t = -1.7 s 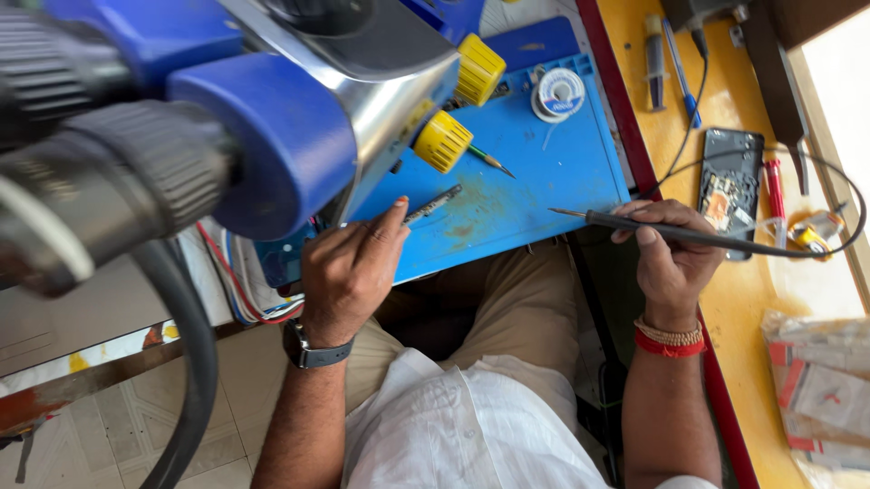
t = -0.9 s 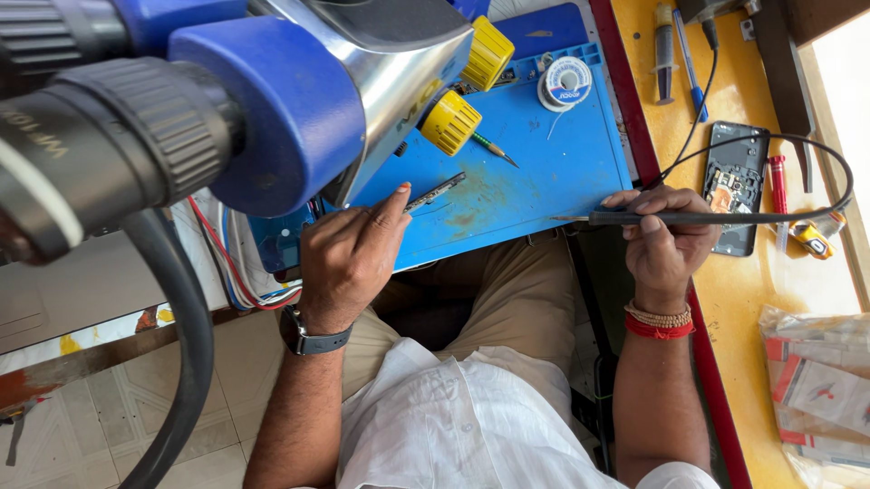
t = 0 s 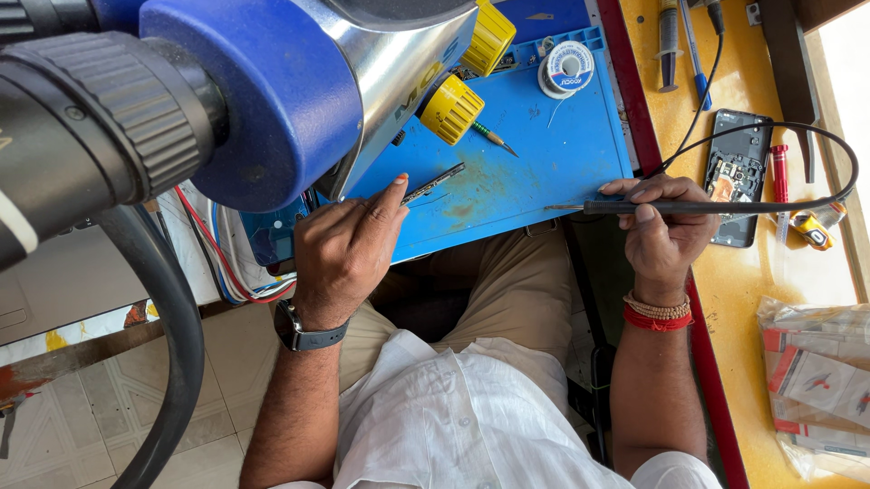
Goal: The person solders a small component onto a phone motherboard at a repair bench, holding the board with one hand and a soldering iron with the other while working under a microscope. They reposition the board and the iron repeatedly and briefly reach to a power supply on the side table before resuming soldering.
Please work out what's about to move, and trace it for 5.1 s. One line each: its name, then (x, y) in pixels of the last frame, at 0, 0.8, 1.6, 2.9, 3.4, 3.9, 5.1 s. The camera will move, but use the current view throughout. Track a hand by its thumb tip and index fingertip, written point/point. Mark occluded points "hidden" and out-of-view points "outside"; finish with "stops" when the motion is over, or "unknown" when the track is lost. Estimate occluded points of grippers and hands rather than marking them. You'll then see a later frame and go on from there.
grey soldering iron: (647, 208) (648, 207) (646, 207) (617, 193) (603, 190) (602, 189) (562, 181)
right hand: (646, 202)/(643, 199) (647, 201)/(645, 199) (648, 200)/(644, 200) (612, 187)/(615, 185) (595, 182)/(599, 179) (594, 181)/(598, 178) (561, 172)/(550, 172)

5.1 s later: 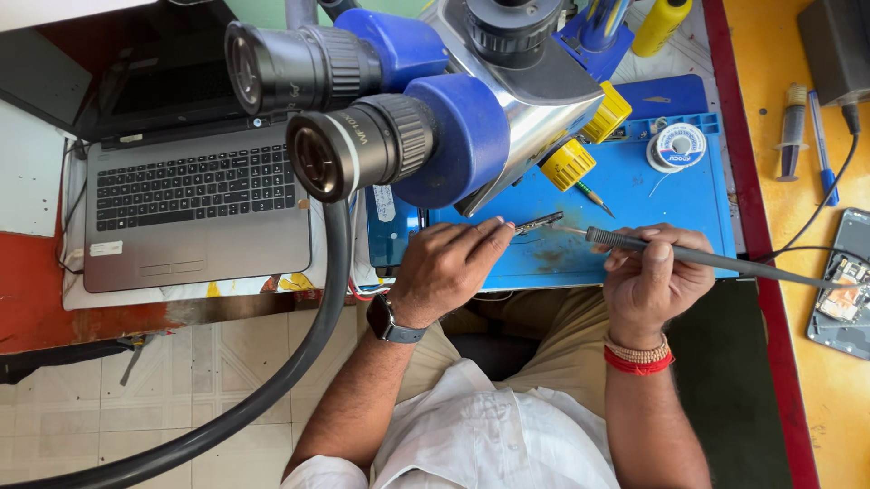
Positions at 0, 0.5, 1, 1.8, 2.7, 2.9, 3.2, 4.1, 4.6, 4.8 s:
grey soldering iron: (659, 249) (654, 245) (650, 242) (651, 239) (643, 238) stops
right hand: (660, 240)/(648, 239) (661, 230)/(653, 236) (656, 231)/(652, 233) (661, 228)/(655, 224) (651, 225)/(646, 223) (650, 225)/(644, 224) (647, 225)/(642, 224) stops

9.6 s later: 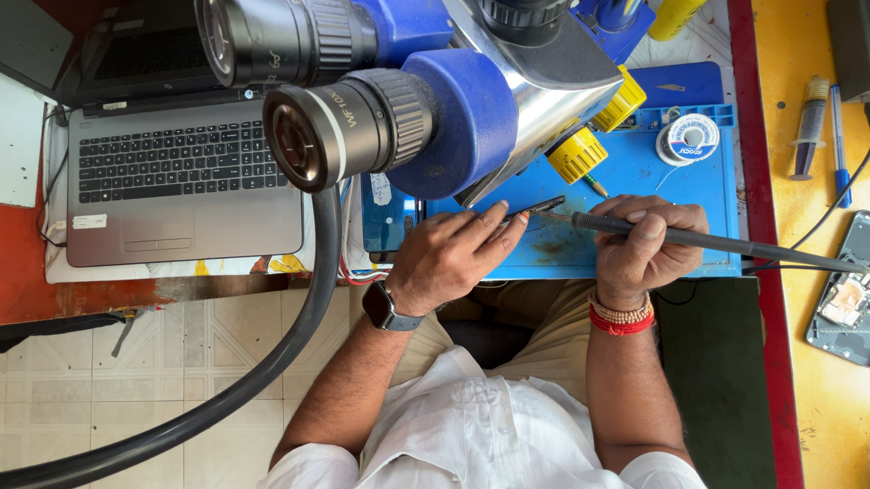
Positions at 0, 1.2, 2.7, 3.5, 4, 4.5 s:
grey soldering iron: (648, 231) (697, 240) (692, 241) (753, 281) (722, 274) (718, 271)
right hand: (654, 219)/(649, 217) (723, 229)/(700, 228) (709, 230)/(692, 227) (752, 265)/(763, 264) (710, 248)/(721, 250) (704, 244)/(716, 249)

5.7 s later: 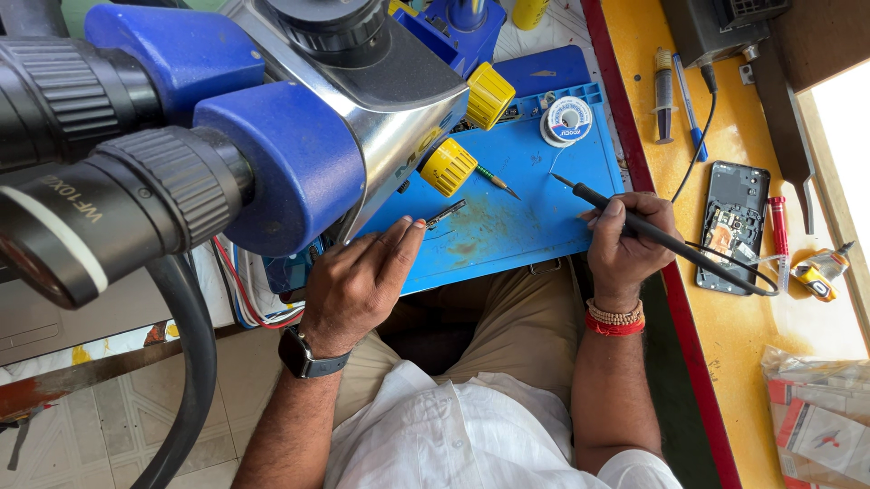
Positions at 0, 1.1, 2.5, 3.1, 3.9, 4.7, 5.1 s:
grey soldering iron: (631, 220) (631, 223) (627, 229) (653, 256) (579, 236) (551, 223) (549, 222)
right hand: (618, 197)/(621, 203) (623, 200)/(626, 204) (617, 213)/(629, 210) (656, 252)/(662, 241) (583, 228)/(572, 227) (545, 212)/(544, 208) (542, 209)/(544, 206)

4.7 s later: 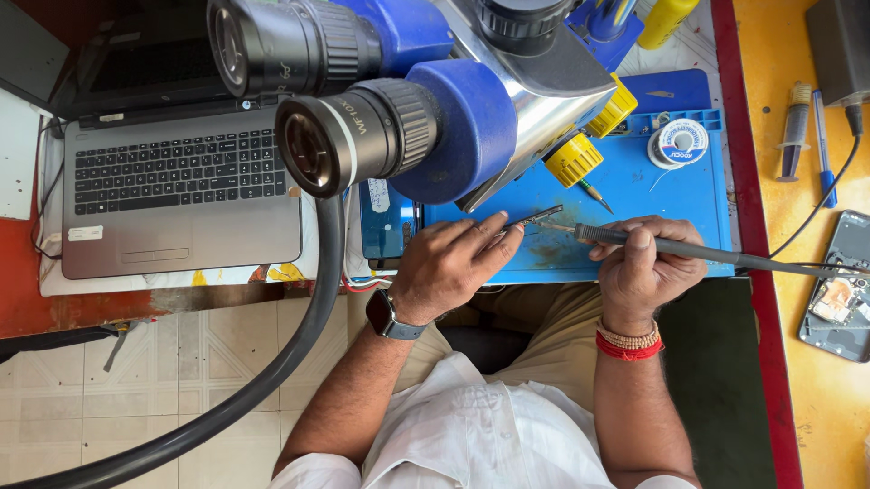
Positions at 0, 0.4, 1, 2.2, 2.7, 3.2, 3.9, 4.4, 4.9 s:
left hand: (492, 244)/(513, 226) (495, 245)/(517, 225) (495, 244)/(517, 224) (495, 245)/(517, 224) (495, 243)/(516, 223) (496, 246)/(516, 225) (506, 247)/(517, 230) stops

